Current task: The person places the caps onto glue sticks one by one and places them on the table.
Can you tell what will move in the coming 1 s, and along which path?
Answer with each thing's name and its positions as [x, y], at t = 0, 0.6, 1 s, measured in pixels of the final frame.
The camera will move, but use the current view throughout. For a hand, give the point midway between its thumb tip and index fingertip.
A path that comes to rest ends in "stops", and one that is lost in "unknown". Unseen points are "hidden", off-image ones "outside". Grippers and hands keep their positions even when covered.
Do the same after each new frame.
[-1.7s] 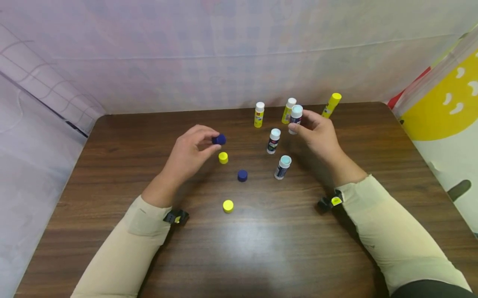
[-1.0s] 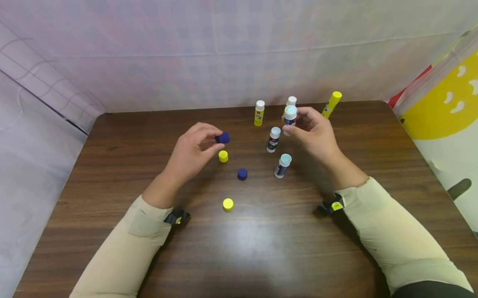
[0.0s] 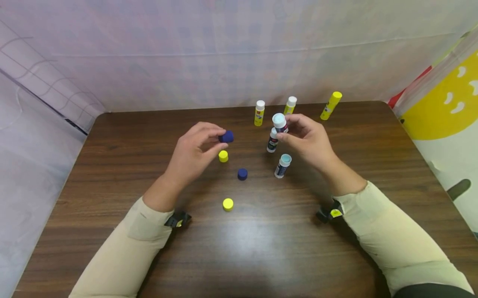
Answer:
dark blue glue stick: [281, 126] [275, 131] [273, 133]
right hand: [285, 129] [279, 134] [277, 137]

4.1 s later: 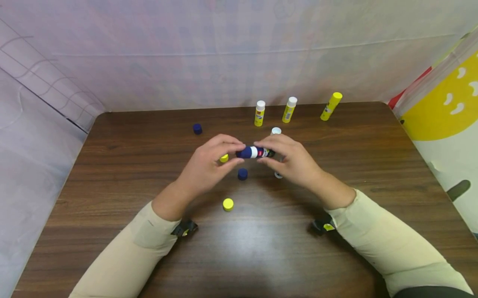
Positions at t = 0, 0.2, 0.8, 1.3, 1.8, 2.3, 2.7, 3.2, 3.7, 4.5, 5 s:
dark blue cap: [245, 152] [246, 153] [247, 154] [247, 154] [249, 155] [249, 155] [250, 154] [253, 152] [256, 144] [284, 116] [304, 103]
dark blue glue stick: [262, 152] [262, 153] [262, 154] [262, 154] [261, 155] [261, 155] [262, 154] [264, 151] [270, 144] [295, 123] [310, 114]
left hand: [251, 155] [251, 156] [251, 157] [253, 157] [254, 158] [255, 158] [255, 158] [254, 154] [252, 154] [247, 152] [242, 148]
right hand: [264, 153] [263, 153] [263, 154] [262, 155] [262, 156] [262, 156] [264, 154] [266, 152] [271, 145] [293, 124] [308, 111]

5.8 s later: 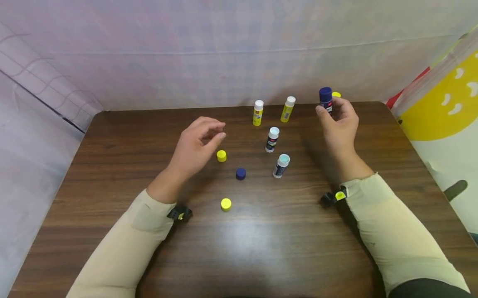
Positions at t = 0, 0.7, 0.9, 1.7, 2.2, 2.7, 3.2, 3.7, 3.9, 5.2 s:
dark blue cap: [326, 94] [341, 92] [343, 93] [350, 98] [347, 99] [346, 100] [345, 100] stops
dark blue glue stick: [326, 106] [338, 105] [339, 107] [343, 110] [341, 111] [340, 111] stops
left hand: [232, 131] [226, 118] [221, 117] [215, 117] [208, 116] [201, 118] [203, 120] [208, 126] [208, 128] [207, 130]
right hand: [326, 104] [339, 101] [341, 102] [345, 105] [342, 107] [342, 107] stops

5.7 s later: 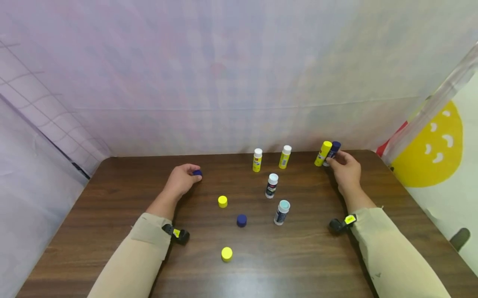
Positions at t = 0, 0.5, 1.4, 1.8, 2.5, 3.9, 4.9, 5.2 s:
right hand: [335, 154] [336, 154] [344, 155] [341, 155] [328, 156] [297, 196] [287, 207] [287, 209]

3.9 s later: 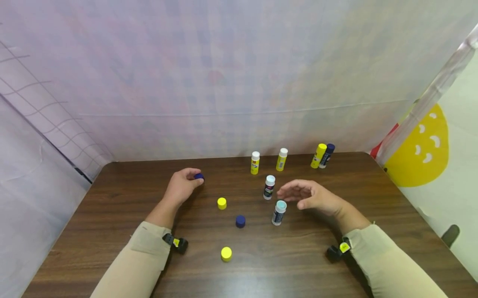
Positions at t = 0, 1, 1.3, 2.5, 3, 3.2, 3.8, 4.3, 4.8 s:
dark blue cap: [199, 177] [201, 177] [201, 177] [201, 177] [203, 177] [204, 176] [209, 177] [215, 178] [222, 179]
dark blue glue stick: [279, 213] [279, 213] [279, 212] [279, 212] [279, 210] [279, 209] [280, 210] [279, 206] [279, 203]
left hand: [210, 174] [211, 173] [211, 174] [211, 174] [213, 173] [213, 174] [219, 174] [224, 174] [230, 176]
right hand: [293, 196] [285, 207] [284, 209] [283, 210] [283, 209] [283, 208] [282, 209] [282, 204] [281, 201]

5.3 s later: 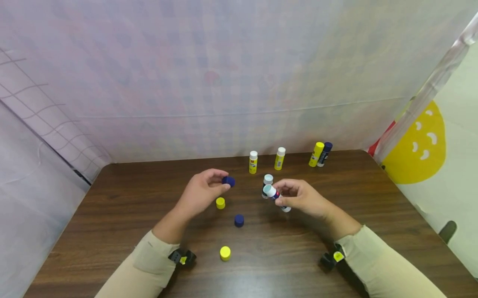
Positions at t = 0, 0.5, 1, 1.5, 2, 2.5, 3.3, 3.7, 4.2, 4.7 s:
dark blue cap: [229, 181] [234, 184] [240, 189] [247, 195] [250, 198] [251, 201] [252, 204] stops
dark blue glue stick: [276, 198] [275, 197] [273, 197] [270, 199] [268, 202] [267, 205] stops
left hand: [236, 181] [241, 184] [248, 188] [253, 195] [256, 197] [257, 200] [259, 202] stops
right hand: [279, 196] [278, 195] [275, 197] [273, 199] [270, 204] [268, 206] stops

